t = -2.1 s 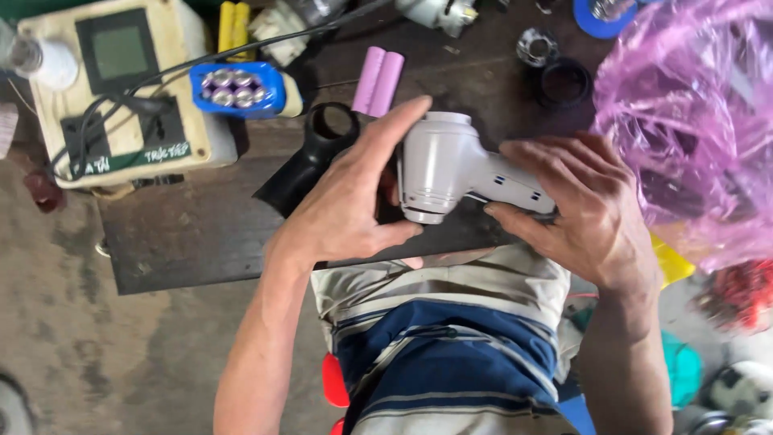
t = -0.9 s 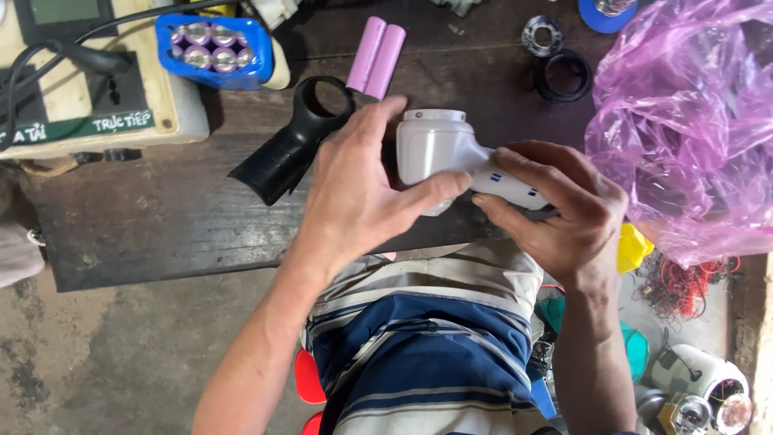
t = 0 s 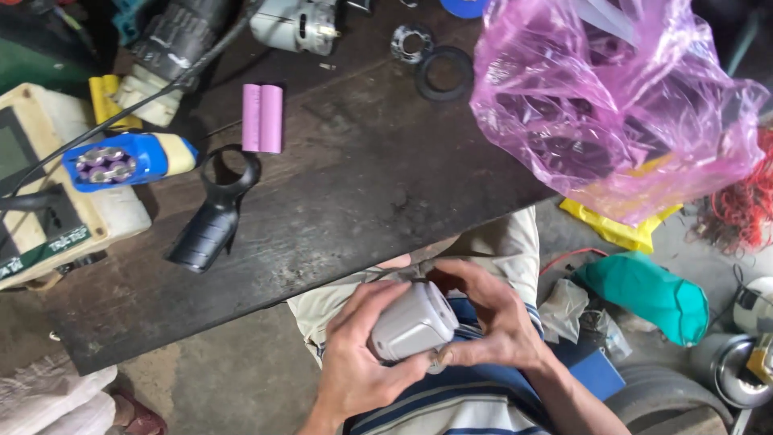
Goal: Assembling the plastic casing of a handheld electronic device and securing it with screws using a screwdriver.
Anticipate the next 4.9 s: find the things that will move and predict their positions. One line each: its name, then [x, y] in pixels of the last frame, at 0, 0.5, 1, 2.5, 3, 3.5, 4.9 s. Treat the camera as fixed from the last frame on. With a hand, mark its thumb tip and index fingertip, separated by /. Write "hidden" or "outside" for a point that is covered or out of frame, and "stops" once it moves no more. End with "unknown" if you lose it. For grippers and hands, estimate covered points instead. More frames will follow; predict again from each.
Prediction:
white plastic handheld device casing: [414, 323] [454, 319] [464, 301] [431, 292] [402, 315] [364, 329] [401, 359]
left hand: [432, 349]/[409, 285] [478, 340]/[434, 297] [482, 328]/[432, 288] [450, 331]/[438, 311] [400, 350]/[395, 307] [350, 404]/[342, 391] [390, 395]/[362, 345]
right hand: [445, 359]/[437, 265] [488, 337]/[448, 279] [488, 310]/[450, 272] [445, 309]/[429, 258] [415, 336]/[420, 264] [421, 356]/[437, 301] [432, 363]/[427, 325]

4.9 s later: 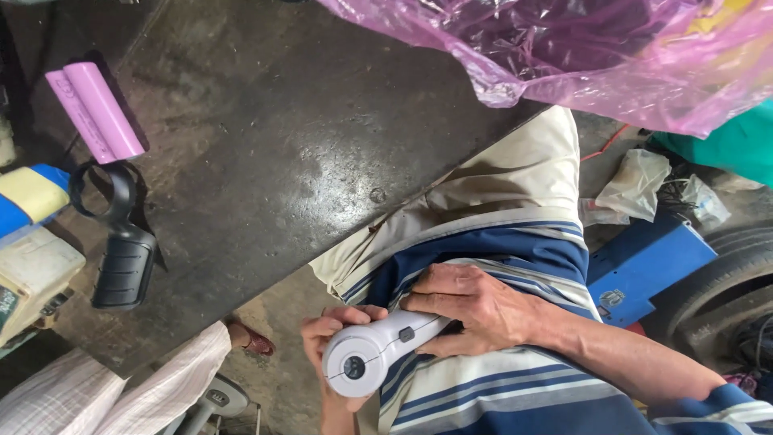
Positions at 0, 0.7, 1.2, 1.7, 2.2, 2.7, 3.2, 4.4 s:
white plastic handheld device casing: [377, 347] [371, 330] [380, 309] [362, 314] [373, 314] [371, 312] [364, 312] [393, 290]
left hand: [366, 391]/[338, 331] [359, 361]/[347, 308] [356, 330]/[351, 285] [326, 327]/[336, 281] [334, 323]/[353, 277] [336, 321]/[347, 278] [336, 325]/[343, 283] [368, 303]/[370, 262]
right hand: [410, 350]/[402, 303] [433, 352]/[415, 291] [427, 326]/[422, 274] [451, 324]/[444, 323] [445, 328]/[433, 319] [454, 316]/[441, 320] [441, 313]/[440, 305] [486, 291]/[475, 288]

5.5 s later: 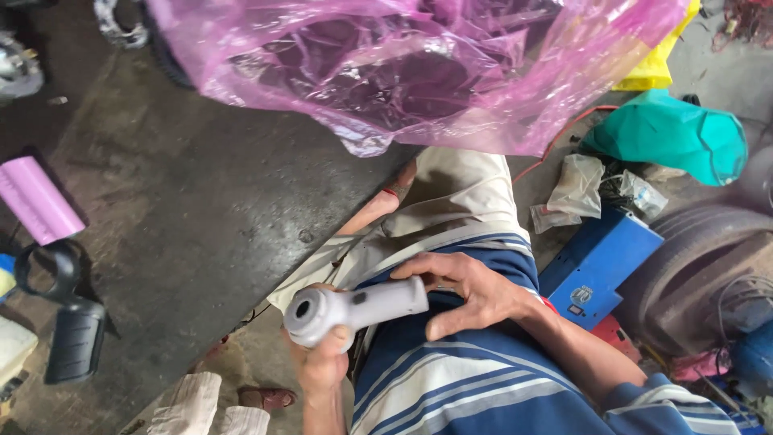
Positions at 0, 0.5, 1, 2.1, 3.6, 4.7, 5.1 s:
white plastic handheld device casing: [347, 311] [466, 295] [522, 256] [236, 227] [140, 231] [163, 196] [106, 335]
pink translucent plastic bag: [405, 58] [405, 58] [405, 58] [367, 31] [314, 84] [348, 75] [360, 73]
left hand: [342, 330]/[330, 293] [522, 343]/[472, 283] unknown
right hand: [428, 331]/[395, 276] [452, 327]/[479, 302] [523, 283]/[512, 263] [561, 105]/[539, 66] [331, 58]/[347, 76] [384, 45]/[391, 58] [383, 54]/[386, 46]

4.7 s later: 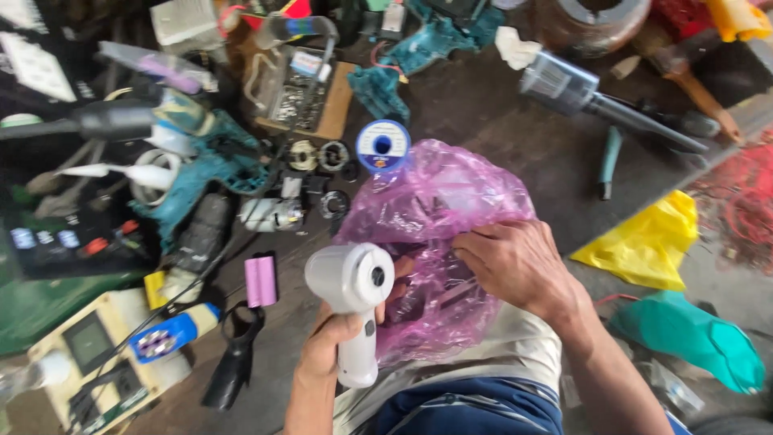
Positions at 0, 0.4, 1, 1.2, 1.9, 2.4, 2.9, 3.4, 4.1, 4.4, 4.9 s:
white plastic handheld device casing: [353, 300] [306, 366] [309, 360] [324, 369] [361, 399] [326, 363] [323, 362] [343, 369] [386, 321] stops
pink translucent plastic bag: [432, 248] [438, 244] [441, 241] [441, 242] [428, 249] [427, 250] [419, 252] [413, 252] [424, 252] stops
left hand: [359, 319]/[379, 286] [308, 399]/[336, 380] [326, 379]/[338, 340] [327, 384]/[337, 337] [368, 421]/[359, 355] [322, 364]/[337, 325] [321, 358]/[333, 322] [346, 394]/[365, 321] [385, 318]/[402, 287] [392, 317]/[399, 282] [393, 317]/[397, 285]
right hand: [465, 247]/[467, 253] [462, 249]/[465, 246] [462, 252]/[456, 243] [462, 250]/[461, 251] [488, 267]/[476, 256] [474, 260]/[460, 259] [478, 254]/[476, 255] [460, 286]/[451, 257] [467, 269]/[470, 264] [472, 263]/[469, 257] [468, 263]/[461, 258]

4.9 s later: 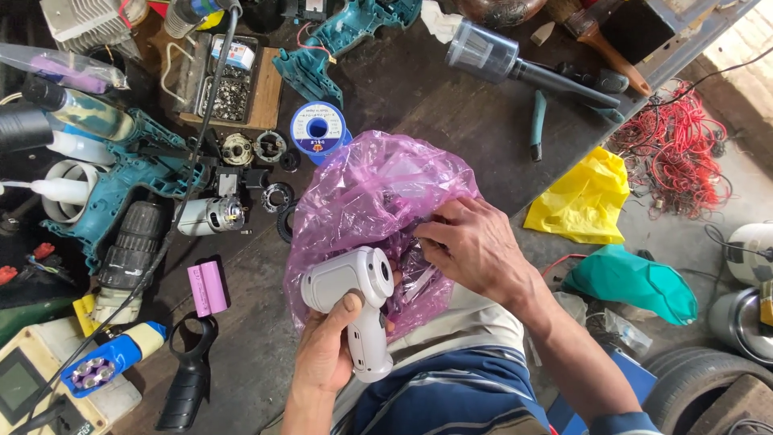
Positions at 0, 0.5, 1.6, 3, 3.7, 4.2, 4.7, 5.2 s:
white plastic handheld device casing: [354, 302] [357, 296] [349, 303] [355, 345] [344, 318] [347, 318] [349, 315] [352, 312]
pink translucent plastic bag: [382, 232] [383, 233] [398, 236] [386, 237] stops
left hand: [356, 299]/[358, 268] [365, 291]/[363, 270] [345, 296]/[372, 287] [372, 345]/[360, 308] [345, 311]/[352, 278] [352, 314]/[351, 273] [357, 311]/[356, 276] [360, 305]/[357, 283]
right hand: [423, 235]/[417, 232] [427, 236]/[421, 232] [452, 252]/[447, 257] [449, 280]/[441, 270] [432, 255]/[413, 233] [429, 240]/[416, 235] [418, 244]/[410, 237] [409, 244]/[422, 251]

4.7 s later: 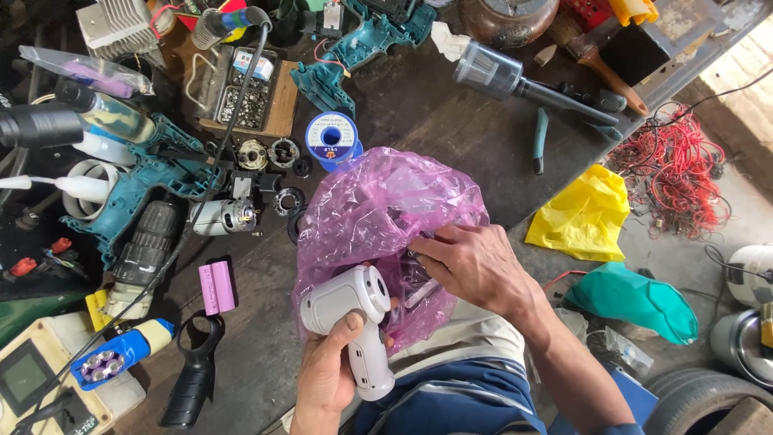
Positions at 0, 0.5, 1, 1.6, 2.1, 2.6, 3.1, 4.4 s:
left hand: [360, 316]/[360, 283] [363, 311]/[360, 290] [366, 308]/[364, 282] [364, 311]/[361, 281] [362, 310]/[362, 279] [362, 311]/[361, 278] [364, 311]/[362, 280] [357, 294]/[365, 288]
right hand: [421, 253]/[414, 246] [413, 253]/[424, 261] [426, 242]/[420, 236] [420, 241]/[420, 245] [433, 243]/[429, 238] [435, 244]/[425, 236] [430, 241]/[432, 240] [382, 297]/[381, 293]

